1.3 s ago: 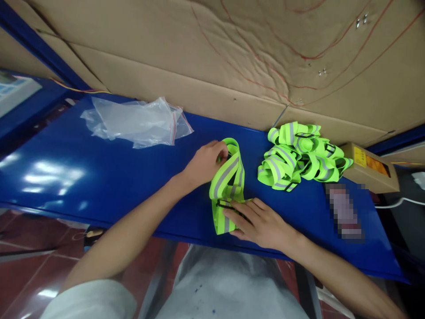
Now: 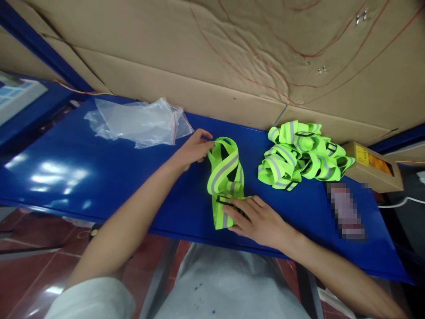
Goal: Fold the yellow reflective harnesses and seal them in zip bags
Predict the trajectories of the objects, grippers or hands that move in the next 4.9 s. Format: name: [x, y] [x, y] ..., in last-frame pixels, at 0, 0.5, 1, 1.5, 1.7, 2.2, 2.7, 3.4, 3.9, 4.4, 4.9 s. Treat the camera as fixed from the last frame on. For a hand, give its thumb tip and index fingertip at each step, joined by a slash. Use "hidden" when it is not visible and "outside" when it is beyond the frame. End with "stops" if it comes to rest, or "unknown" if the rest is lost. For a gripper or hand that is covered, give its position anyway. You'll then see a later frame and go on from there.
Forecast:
yellow reflective harness: [226, 183] [228, 182] [226, 183] [227, 188] [227, 188] [225, 185] [227, 190] [227, 183] [230, 186] [232, 192] [230, 185]
left hand: [215, 146]/[212, 138] [226, 150]/[226, 130] [225, 141]/[233, 143] [245, 169]/[249, 158] [243, 161]/[242, 155] [243, 155]/[238, 151] [239, 185]/[246, 175] [243, 165]/[245, 157] [246, 163]/[240, 155] [248, 162]/[243, 156] [251, 165]/[241, 156]
right hand: [230, 226]/[223, 207] [229, 226]/[223, 207] [229, 227]/[223, 207] [230, 230]/[222, 211] [232, 228]/[222, 211] [228, 223]/[221, 206] [226, 231]/[220, 208] [232, 221]/[224, 203] [232, 199]/[226, 192] [224, 195]/[232, 195] [223, 205]/[225, 176]

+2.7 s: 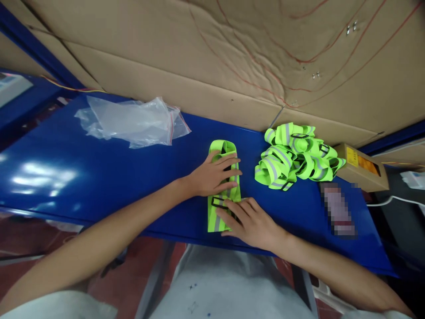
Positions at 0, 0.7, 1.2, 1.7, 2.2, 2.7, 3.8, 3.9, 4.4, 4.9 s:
yellow reflective harness: [224, 191] [225, 184] [227, 187] [229, 193] [227, 185] [227, 180] [230, 176] [231, 177] [233, 197] [242, 195]
left hand: [236, 185]/[243, 176] [240, 165]/[242, 157] [243, 163]/[237, 155] [244, 163]/[240, 156] [247, 165]/[238, 156] [242, 166]/[240, 163] [229, 193]/[233, 174] [230, 196]/[234, 177] [237, 212]/[231, 196] [246, 195]/[237, 176]
right hand: [223, 231]/[217, 209] [229, 221]/[221, 204] [229, 199]/[223, 192] [222, 195]/[229, 195] [220, 206]/[222, 177] [223, 193]/[222, 181] [223, 181]/[225, 163] [224, 186]/[225, 167] [234, 213]/[224, 179] [244, 197]/[238, 181]

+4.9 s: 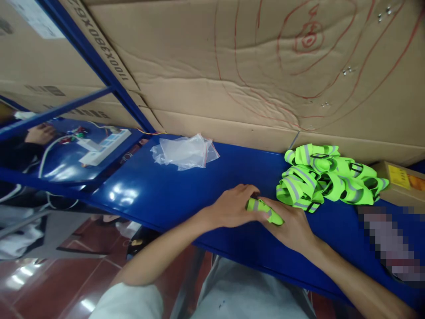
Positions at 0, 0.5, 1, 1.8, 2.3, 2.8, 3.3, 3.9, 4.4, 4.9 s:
yellow reflective harness: [264, 211] [268, 203] [270, 214] [281, 196] [284, 190] [285, 190] [285, 186] [290, 192] [291, 191] [284, 194]
clear zip bag: hidden [202, 144] [260, 177] [261, 161] [259, 153] [259, 153] [259, 157] [270, 145] [267, 159] [258, 171]
left hand: [267, 209]/[259, 193] [209, 142]/[207, 142] [266, 194]/[269, 195] [263, 185]/[268, 182] [263, 188]/[274, 184] [269, 192]/[275, 185] [265, 192]/[282, 189] [258, 179]/[257, 173] [260, 188]/[256, 191] [263, 198]/[258, 201]
right hand: [266, 213]/[259, 197] [265, 210]/[265, 192] [269, 221]/[265, 199] [274, 195]/[275, 189] [276, 194]/[284, 183] [278, 194]/[285, 187] [280, 192]/[289, 172] [284, 192]/[288, 176] [290, 190]/[289, 177] [284, 189]/[282, 180]

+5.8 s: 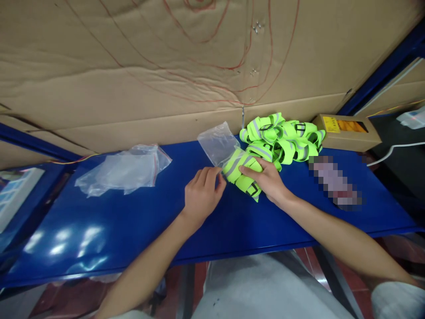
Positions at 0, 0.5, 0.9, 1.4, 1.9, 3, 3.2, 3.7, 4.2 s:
yellow reflective harness: [242, 172] [245, 168] [237, 177] [228, 180] [230, 182] [221, 174] [223, 173] [227, 173] [228, 190]
clear zip bag: [219, 145] [210, 135] [202, 160] [196, 155] [211, 162] [226, 173] [228, 175] [232, 177] [227, 185]
left hand: [217, 175]/[219, 171] [227, 179]/[220, 174] [234, 176]/[238, 165] [230, 177]/[227, 162] [242, 188]/[237, 173] [247, 191]/[247, 184] [239, 182]/[247, 185] [237, 180]/[249, 195] [173, 179]/[208, 179]
right hand: [238, 168]/[240, 164] [244, 163]/[244, 155] [234, 179]/[245, 158] [239, 184]/[237, 167] [237, 186]/[242, 175] [238, 180]/[240, 170] [239, 186]/[241, 170] [239, 188]/[241, 168] [248, 186]/[242, 183]

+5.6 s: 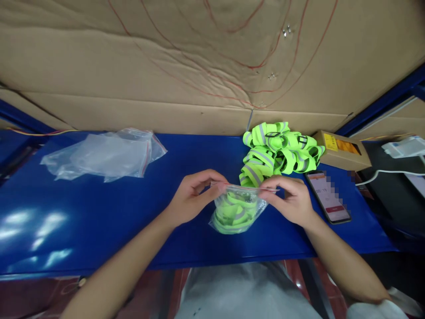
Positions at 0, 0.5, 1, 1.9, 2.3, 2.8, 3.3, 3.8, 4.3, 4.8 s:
left hand: [227, 185]/[227, 187] [224, 188]/[231, 182] [233, 198]/[238, 190] [228, 185]/[228, 176] [229, 184]/[228, 172] [232, 185]/[228, 188] [228, 180]/[224, 182] [225, 178]/[220, 179] [229, 181]/[224, 183] [232, 185]/[227, 187]
right hand: [259, 193]/[261, 193] [262, 189]/[256, 183] [260, 193]/[259, 195] [257, 185]/[255, 181] [257, 181]/[256, 185] [254, 184]/[255, 185] [257, 180]/[259, 181] [259, 177]/[261, 178] [257, 180]/[258, 181] [253, 186]/[255, 186]

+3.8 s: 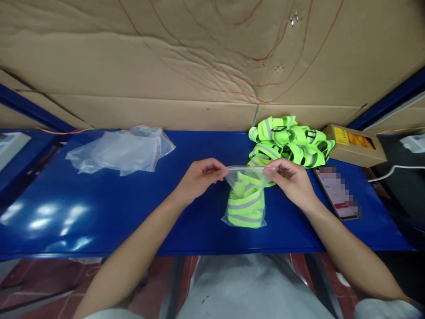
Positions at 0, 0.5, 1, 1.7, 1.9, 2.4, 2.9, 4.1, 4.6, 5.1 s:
yellow reflective harness: [246, 201] [244, 204] [244, 208] [243, 220] [243, 221] [243, 225] [241, 220] [239, 207] [239, 217] [239, 219]
clear zip bag: [246, 196] [244, 199] [244, 203] [243, 213] [243, 215] [243, 218] [241, 213] [239, 201] [239, 210] [239, 213]
left hand: [231, 172]/[226, 173] [235, 174]/[230, 177] [237, 178]/[233, 181] [241, 186]/[236, 187] [242, 188]/[239, 188] [244, 191]/[242, 190] [236, 184]/[235, 183] [224, 171]/[224, 172] [233, 180]/[231, 182] [235, 183]/[239, 181]
right hand: [265, 170]/[266, 172] [263, 173]/[264, 175] [258, 179]/[261, 180] [251, 186]/[252, 186] [250, 189]/[252, 189] [250, 190]/[251, 191] [254, 183]/[252, 184] [262, 173]/[259, 176] [257, 182]/[258, 181] [257, 182]/[258, 181]

